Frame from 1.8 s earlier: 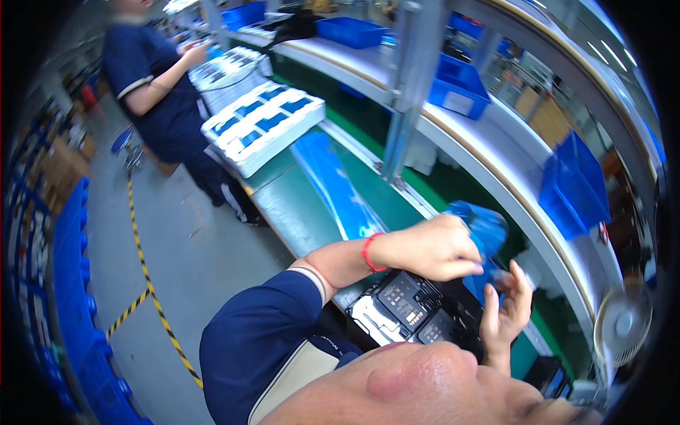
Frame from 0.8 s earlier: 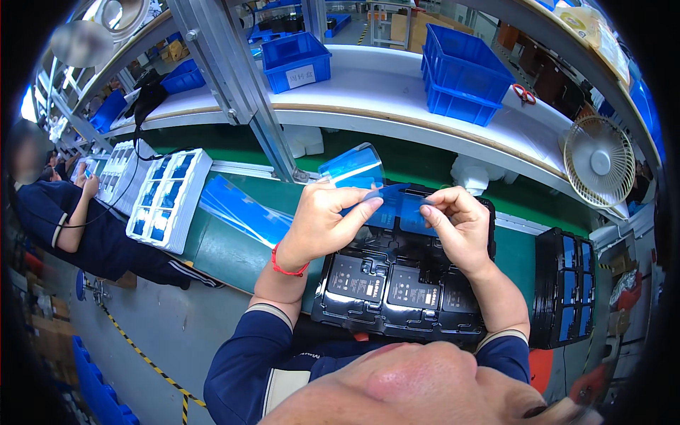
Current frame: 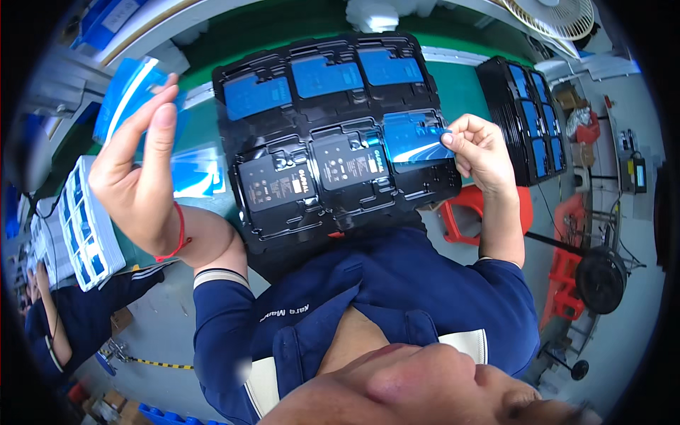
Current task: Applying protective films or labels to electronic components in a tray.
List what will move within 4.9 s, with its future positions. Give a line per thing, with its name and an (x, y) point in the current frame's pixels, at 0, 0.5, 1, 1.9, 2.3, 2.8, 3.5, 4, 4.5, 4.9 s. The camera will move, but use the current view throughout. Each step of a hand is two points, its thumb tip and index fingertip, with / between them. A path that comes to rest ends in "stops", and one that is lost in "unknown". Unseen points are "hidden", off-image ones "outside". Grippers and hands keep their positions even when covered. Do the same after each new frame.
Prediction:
clear backing strip with blue films: (130, 101) (140, 109) (142, 104) (146, 102) (147, 103) (150, 101) (152, 98) (152, 98) (149, 100) (206, 69)
blue protective film: (416, 138) (421, 153) (420, 153) (415, 155) (411, 154) (427, 156) (420, 153) stops
left hand: (168, 109)/(168, 89) (164, 117)/(164, 93) (167, 114)/(167, 89) (174, 114)/(176, 91) (175, 115)/(176, 92) (176, 115)/(176, 89) (180, 115)/(182, 89) (180, 116)/(182, 88) (178, 115)/(181, 89) (209, 96)/(195, 38)
right hand: (446, 133)/(452, 134) (446, 148)/(452, 151) (445, 148)/(449, 150) (439, 151)/(444, 155) (441, 167)/(446, 163) (459, 148)/(458, 150) (444, 146)/(452, 149) (442, 147)/(449, 150) (436, 149)/(443, 146) (416, 104)/(429, 68)

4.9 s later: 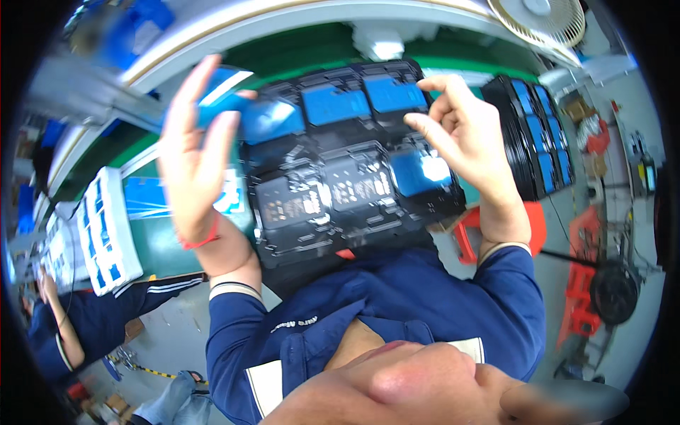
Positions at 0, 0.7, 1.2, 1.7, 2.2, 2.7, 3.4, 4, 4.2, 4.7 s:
clear backing strip with blue films: (220, 93) (291, 90) (298, 114) (302, 108) (253, 108) (260, 60) (238, 56) (173, 73) (118, 133) (100, 155)
blue protective film: hidden (313, 80) (306, 81) (315, 79) (400, 14) (315, 78) (321, 69) (346, 59) (353, 73) (357, 75)
left hand: (223, 118)/(209, 66) (298, 108)/(258, 33) (305, 89)/(300, 93) (311, 93)/(289, 104) (251, 58)/(242, 92) (320, 98)/(299, 81) (302, 80)/(285, 88) (239, 98)/(228, 103) (150, 126)/(159, 120) (118, 148)/(128, 143)
right hand: (411, 120)/(420, 85) (321, 88)/(321, 76) (321, 78)/(323, 69) (325, 76)/(325, 70) (418, 7)/(411, 4) (332, 76)/(330, 20) (337, 58)/(341, 52) (375, 66)/(385, 65) (374, 79)/(383, 79) (382, 91)/(383, 80)

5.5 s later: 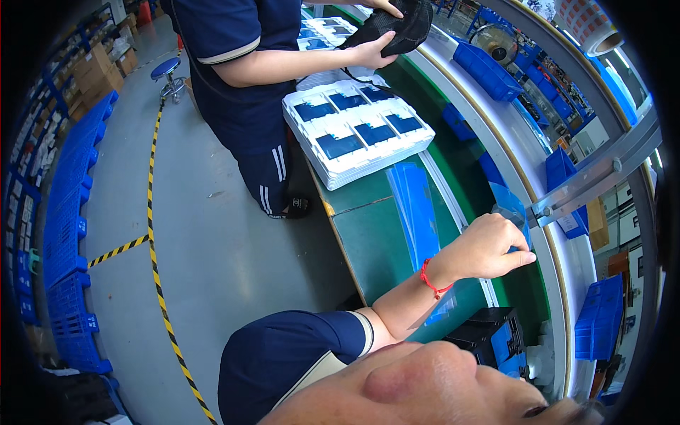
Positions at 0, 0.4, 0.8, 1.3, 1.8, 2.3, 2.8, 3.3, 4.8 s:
clear backing strip with blue films: (511, 209) (512, 214) (514, 218) (529, 246) (557, 276) (553, 290) (551, 288) (549, 290) (556, 294)
blue protective film: (513, 365) (513, 365) (513, 364) (522, 369) (486, 414) (466, 405) stops
right hand: (496, 391)/(500, 392) (503, 386)/(510, 385) (514, 378)/(515, 381) (518, 388)/(515, 393) outside (470, 419)/(470, 423) (468, 420)/(468, 424) (467, 421)/(468, 424) (482, 419)/(487, 419)

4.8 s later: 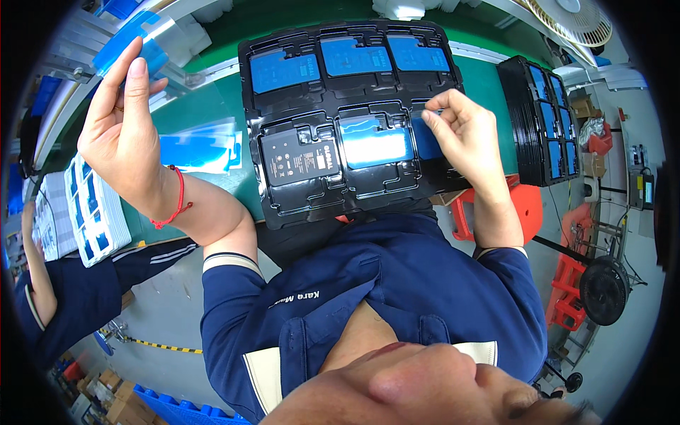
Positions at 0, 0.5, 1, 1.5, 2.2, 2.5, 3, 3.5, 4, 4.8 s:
clear backing strip with blue films: (133, 47) (144, 40) (142, 45) (141, 53) (146, 59) (145, 62) (144, 61) (148, 57) stops
blue protective film: (376, 142) (376, 141) (372, 142) (375, 169) (381, 142) (381, 142) (380, 143) (379, 144) (371, 145) (377, 159)
left hand: (137, 61)/(132, 43) (148, 56)/(145, 38) (151, 55)/(146, 37) (141, 62)/(141, 43) stops
right hand: (427, 117)/(432, 108) (407, 136)/(409, 124) (403, 140)/(409, 135) (397, 171)/(404, 165) (398, 130)/(408, 134) (398, 131)/(408, 135) (398, 131)/(406, 135) (396, 134)/(405, 138) (401, 140)/(405, 137) (401, 152)/(409, 154)

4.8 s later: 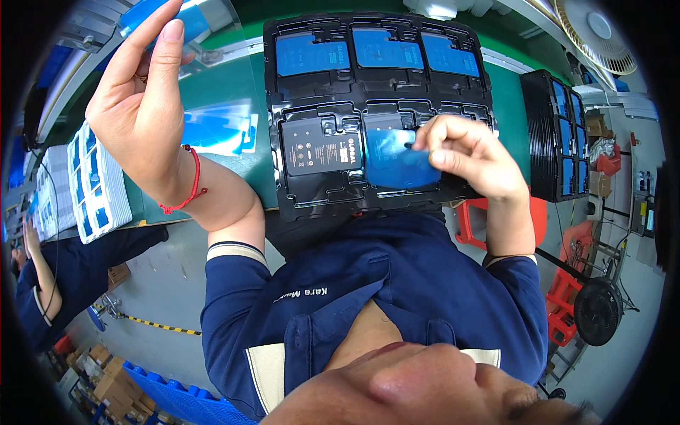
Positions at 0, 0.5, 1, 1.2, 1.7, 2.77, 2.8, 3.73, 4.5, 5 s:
clear backing strip with blue films: (170, 23) (172, 25) (172, 24) (173, 23) (168, 15) outside outside outside hidden hidden
blue protective film: (402, 158) (403, 142) stops
left hand: (164, 27)/(165, 9) (169, 27)/(169, 8) (167, 27)/(168, 9) (167, 26)/(169, 9) (174, 24)/(170, 3) outside outside outside outside outside
right hand: (428, 155)/(435, 157) (424, 132)/(433, 137) (423, 134)/(431, 137) (421, 134)/(430, 137) (424, 138)/(433, 110) (492, 157)/(501, 156) stops

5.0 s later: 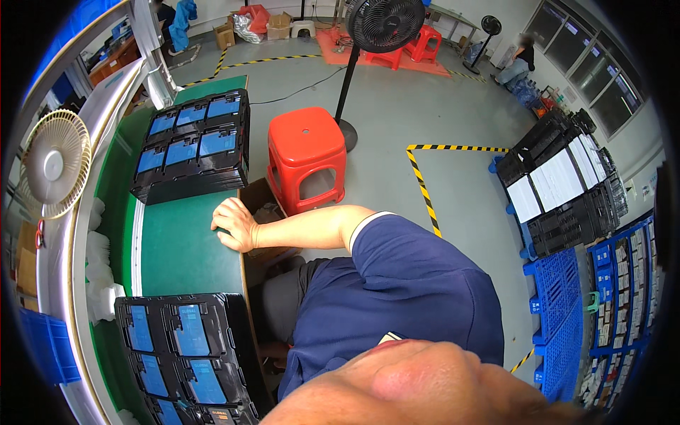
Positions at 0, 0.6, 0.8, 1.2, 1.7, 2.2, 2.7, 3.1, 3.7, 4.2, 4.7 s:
clear backing strip with blue films: hidden hidden outside outside outside outside outside (159, 418) (147, 424) hidden hidden
blue protective film: hidden hidden hidden hidden hidden hidden hidden (144, 413) (140, 416) (138, 415) (115, 387)

